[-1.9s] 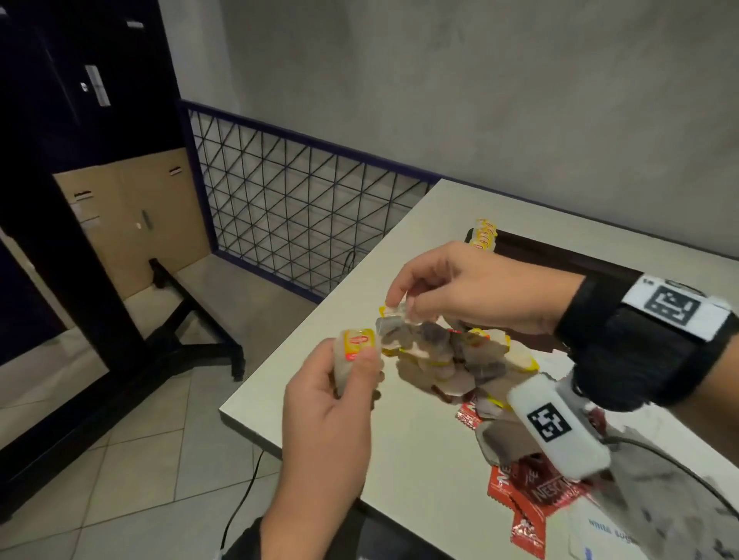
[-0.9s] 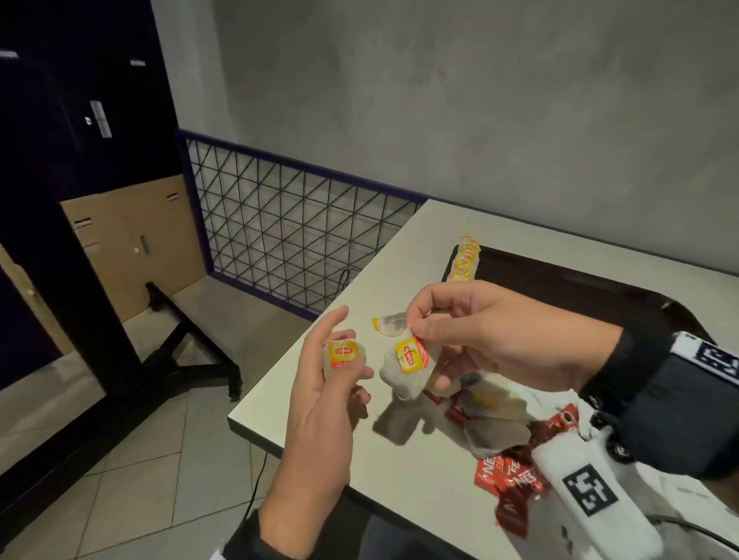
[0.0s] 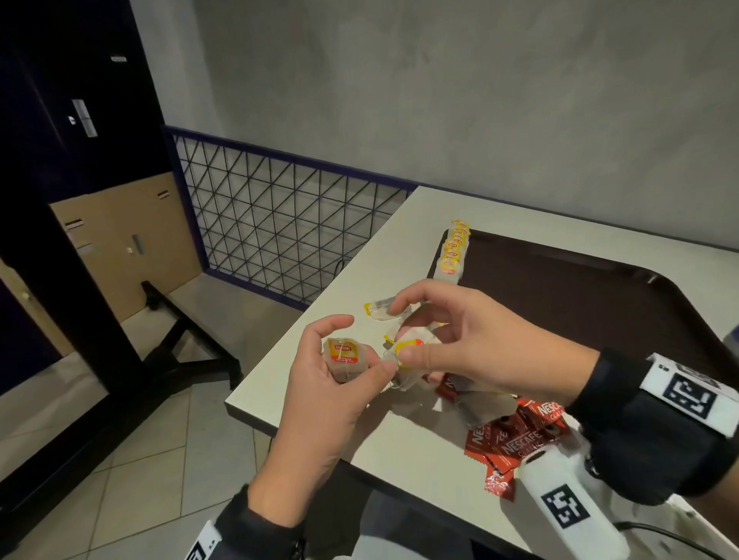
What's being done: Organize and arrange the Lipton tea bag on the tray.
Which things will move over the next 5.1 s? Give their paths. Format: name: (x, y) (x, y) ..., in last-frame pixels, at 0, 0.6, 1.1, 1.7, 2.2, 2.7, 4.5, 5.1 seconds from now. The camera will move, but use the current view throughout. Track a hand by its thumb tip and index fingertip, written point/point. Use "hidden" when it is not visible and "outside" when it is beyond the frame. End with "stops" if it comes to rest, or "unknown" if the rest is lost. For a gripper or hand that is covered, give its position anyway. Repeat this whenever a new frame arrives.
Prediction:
Lipton tea bag: (345, 357) (354, 365) (344, 363) (352, 364) (342, 359) (347, 358) (454, 276) hidden
Lipton tea bag: (412, 357) (416, 372) (414, 362) (409, 375) (401, 365) (403, 368) (458, 274) hidden
left hand: (393, 368)/(356, 321) (398, 378)/(367, 327) (389, 373)/(363, 326) (399, 373)/(372, 326) (389, 361)/(364, 322) (395, 361)/(367, 321) (379, 372)/(369, 342) unknown
right hand: (399, 352)/(392, 318) (404, 359)/(402, 359) (428, 343)/(413, 351) (409, 346)/(401, 357) (405, 350)/(393, 350) (408, 345)/(394, 343) (462, 253)/(466, 255) unknown

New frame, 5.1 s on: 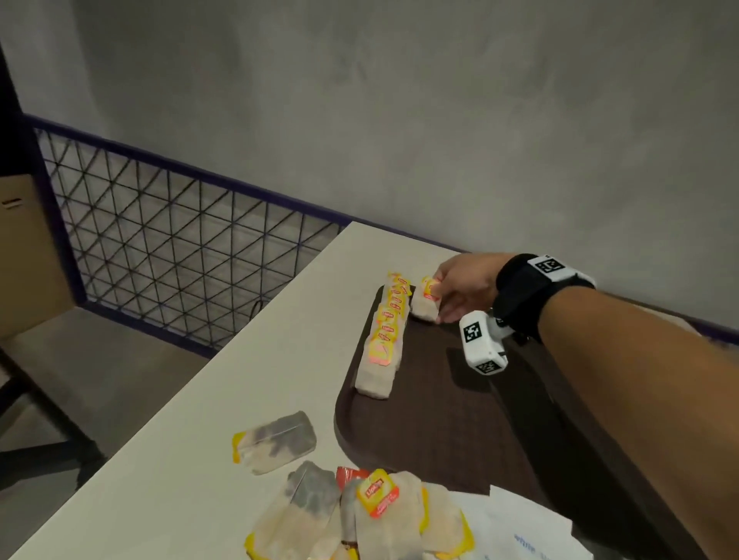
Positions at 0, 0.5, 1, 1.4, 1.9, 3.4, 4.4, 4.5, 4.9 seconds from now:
Lipton tea bag: (275, 442) (275, 442) (275, 442) (256, 442) (247, 460) outside outside outside outside
Lipton tea bag: (294, 512) (294, 512) (294, 512) (294, 512) (294, 512) (274, 533) outside outside outside

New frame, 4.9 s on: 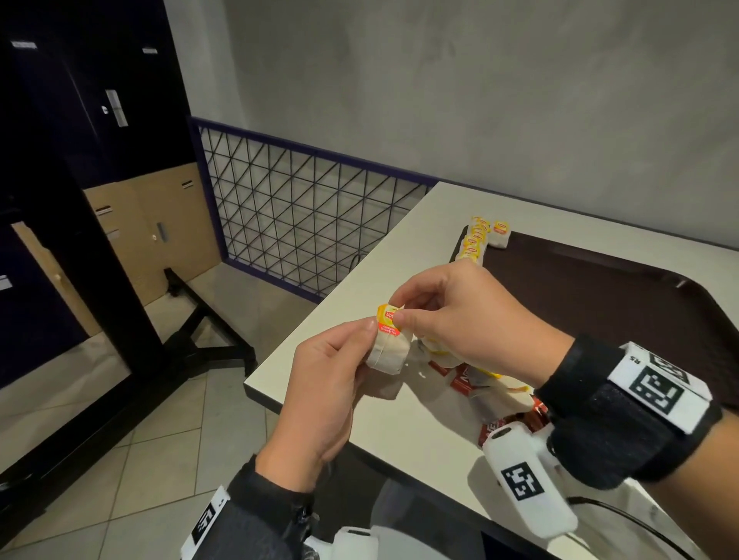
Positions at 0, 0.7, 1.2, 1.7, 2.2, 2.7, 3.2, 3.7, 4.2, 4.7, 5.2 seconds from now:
Lipton tea bag: (387, 345) (490, 250) (464, 301) (475, 292) (477, 290) (484, 288) (483, 283) (480, 281) (480, 278) (475, 290) (480, 280)
Lipton tea bag: (390, 339) (501, 241) (487, 288) (522, 284) (527, 282) (538, 278) (528, 273) (531, 269) (530, 266) (518, 279) (529, 271)
left hand: (370, 322)/(393, 326) (402, 349)/(401, 329) (484, 340)/(459, 274) (501, 329)/(498, 296) (509, 320)/(497, 257) (522, 312)/(521, 281) (513, 313)/(491, 259) (510, 305)/(507, 265) (509, 318)/(469, 243) (517, 318)/(503, 274) (501, 300)/(489, 267)
right hand: (390, 312)/(388, 305) (505, 235)/(509, 234) (511, 274)/(491, 273) (552, 273)/(526, 268) (561, 278)/(525, 280) (569, 274)/(531, 278) (573, 268)/(539, 272) (567, 273)/(536, 274) (574, 269)/(554, 263) (554, 284)/(549, 279) (567, 285)/(555, 274)

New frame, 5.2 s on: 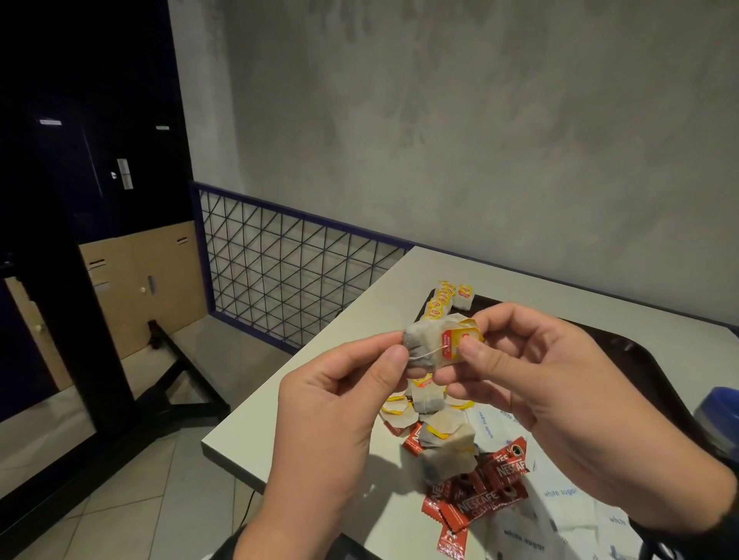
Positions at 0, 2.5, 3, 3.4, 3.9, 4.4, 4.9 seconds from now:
Lipton tea bag: (440, 342) hidden hidden (462, 306) stops
Lipton tea bag: (440, 342) hidden hidden (462, 308) stops
pair of Lipton tea bags: hidden (393, 400) (393, 400) (393, 400) (393, 400) (400, 414) (400, 418)

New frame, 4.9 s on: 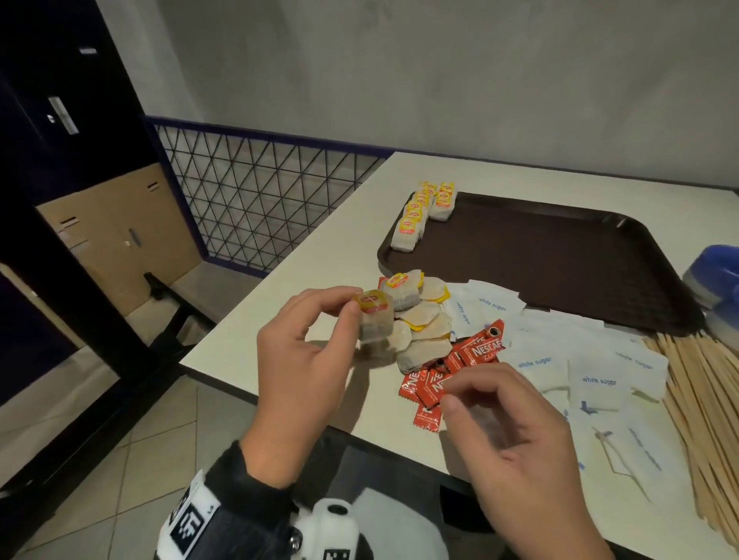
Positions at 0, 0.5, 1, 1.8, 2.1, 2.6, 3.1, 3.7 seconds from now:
pair of Lipton tea bags: (374, 319) (465, 396) (465, 396) (463, 392) (459, 403) (457, 400) (452, 399) (448, 406)
left hand: (351, 309)/(362, 298) (450, 378)/(456, 348) (450, 382)/(456, 381) (433, 369)/(437, 367) (437, 383)/(448, 385) (437, 369)/(447, 371) (439, 379)/(449, 375) (436, 381)/(448, 381)
right hand: (439, 400)/(442, 400) (482, 377)/(474, 379) (482, 383)/(479, 365) (491, 397)/(482, 355) (484, 391)/(478, 366) (473, 402)/(480, 364) (473, 390)/(476, 368) (468, 401)/(466, 375)

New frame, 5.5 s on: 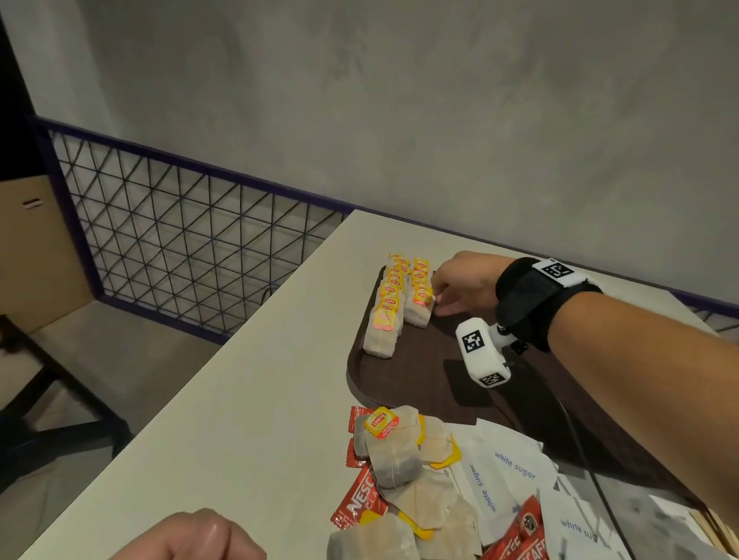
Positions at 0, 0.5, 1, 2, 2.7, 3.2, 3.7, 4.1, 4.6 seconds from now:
Lipton tea bag: (373, 540) (373, 540) (373, 540) (352, 534) (309, 491) (329, 524) outside (290, 522) outside
Lipton tea bag: (423, 501) (423, 501) (423, 501) (427, 505) (410, 509) (377, 487) (351, 512) hidden hidden

